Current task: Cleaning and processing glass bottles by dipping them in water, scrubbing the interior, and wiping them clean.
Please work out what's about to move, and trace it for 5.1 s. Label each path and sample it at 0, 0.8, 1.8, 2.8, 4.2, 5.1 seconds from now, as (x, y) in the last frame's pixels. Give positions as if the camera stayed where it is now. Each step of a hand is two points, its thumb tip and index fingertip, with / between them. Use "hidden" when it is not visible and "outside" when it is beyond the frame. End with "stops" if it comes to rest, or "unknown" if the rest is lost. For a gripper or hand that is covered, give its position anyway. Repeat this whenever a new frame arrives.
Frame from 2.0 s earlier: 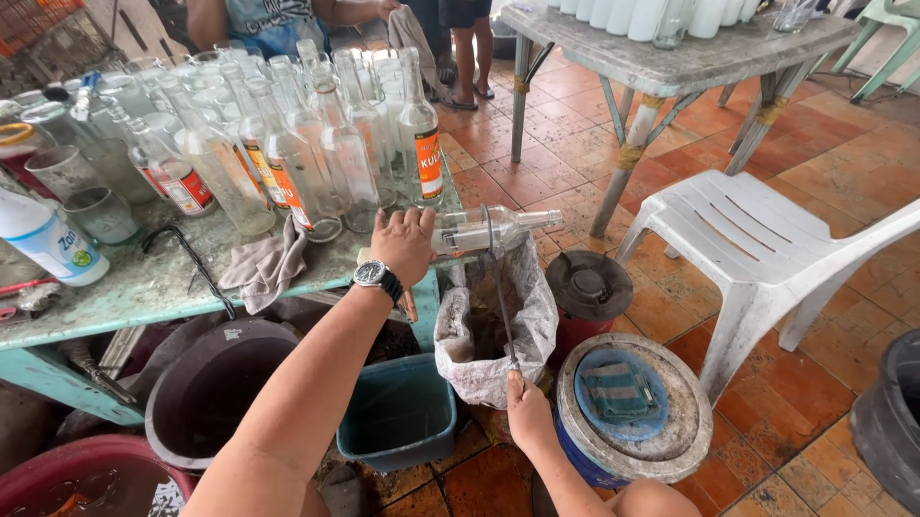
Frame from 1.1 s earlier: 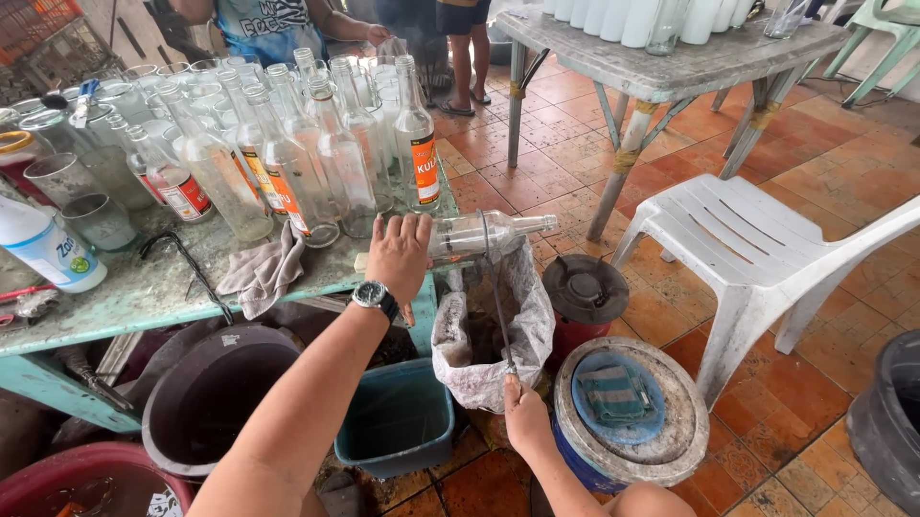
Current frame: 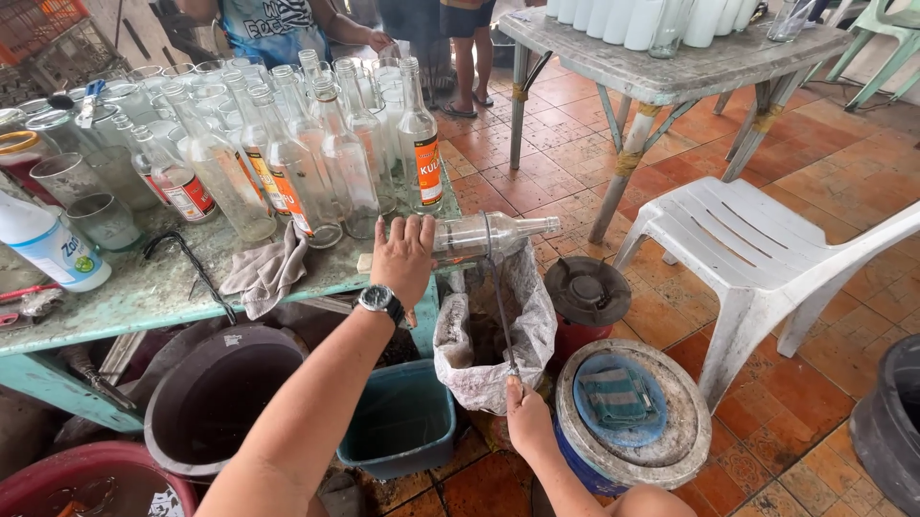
right hand: (511, 381)/(499, 394) (510, 379)/(505, 410) (511, 379)/(511, 412) (509, 380)/(507, 378) (510, 382)/(503, 390) (509, 381)/(509, 414)

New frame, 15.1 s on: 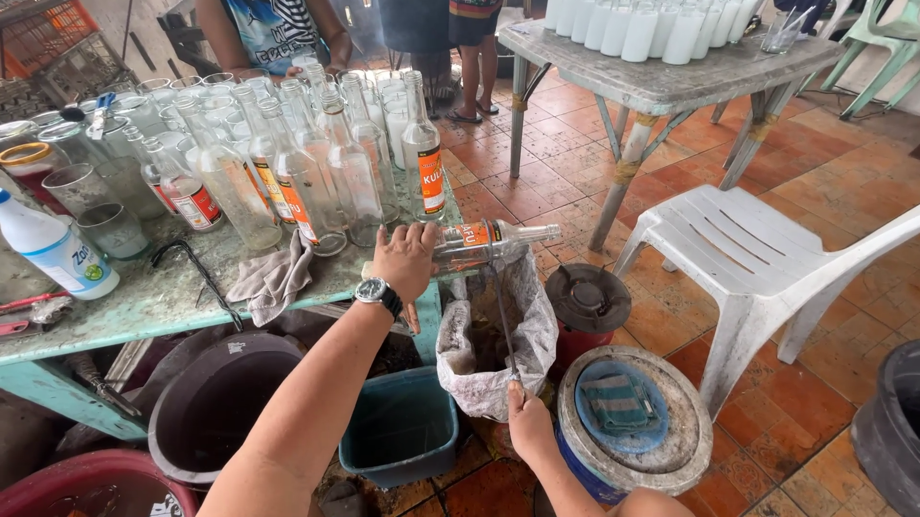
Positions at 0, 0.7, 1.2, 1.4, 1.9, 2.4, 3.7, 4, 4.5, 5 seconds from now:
right hand: (512, 386)/(513, 417) (511, 389)/(510, 397) (510, 388)/(511, 419) (512, 386)/(513, 420) (511, 386)/(511, 419) (511, 387)/(511, 418) (511, 388)/(501, 410) (512, 388)/(513, 421) (514, 388)/(515, 420) (522, 382)/(525, 418)

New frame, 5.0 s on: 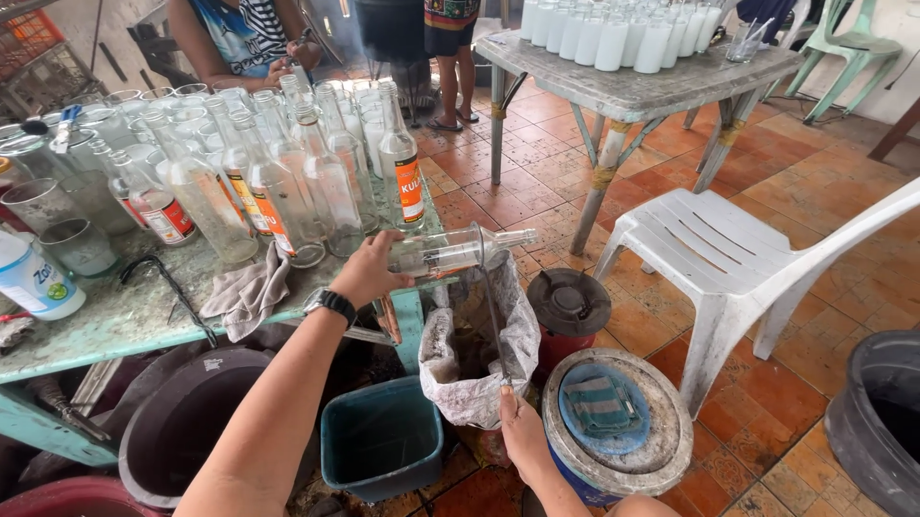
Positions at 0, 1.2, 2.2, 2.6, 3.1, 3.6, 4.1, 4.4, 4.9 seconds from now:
clear glass bottle with orange label: (446, 253) (342, 419) (370, 412) (359, 396) stops
metal rod with ring end and wrapped handle: (493, 322) (584, 301) (591, 297) (633, 281) (655, 338) (600, 351) (586, 346) stops
left hand: (414, 281)/(400, 237) (341, 446)/(338, 392) (372, 431)/(375, 391) (360, 414)/(352, 373) (353, 407)/(344, 369) stops
right hand: (504, 386)/(509, 421) (570, 355)/(538, 381) (577, 351)/(545, 376) (617, 349)/(584, 366) (655, 416)/(656, 417) (616, 411)/(632, 411) (603, 399)/(620, 398) stops

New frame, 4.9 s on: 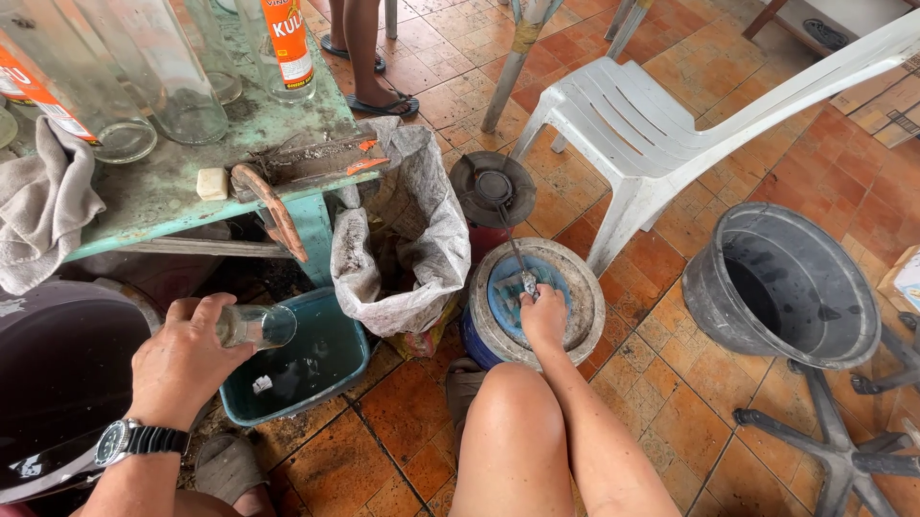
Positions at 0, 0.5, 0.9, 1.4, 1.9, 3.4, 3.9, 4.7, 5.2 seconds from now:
clear glass bottle with orange label: (252, 326) (251, 326) (247, 328) (249, 328) (265, 342) hidden hidden hidden hidden
metal rod with ring end and wrapped handle: (512, 238) (511, 238) (511, 238) (507, 258) stops
left hand: (251, 345)/(226, 296) (252, 343)/(228, 297) (249, 335)/(224, 296) (251, 354)/(228, 299) (253, 355)/(275, 318) (256, 363)/(281, 323) (254, 363)/(281, 323) (257, 362)/(282, 322) (230, 348)/(252, 315)
right hand: (525, 291)/(539, 286) (523, 293)/(538, 286) (523, 293)/(539, 289) (452, 310)/(442, 296) (413, 407)/(423, 398) (398, 411)/(401, 392) (400, 413)/(401, 394) (402, 415)/(403, 395) (379, 404)/(377, 392)

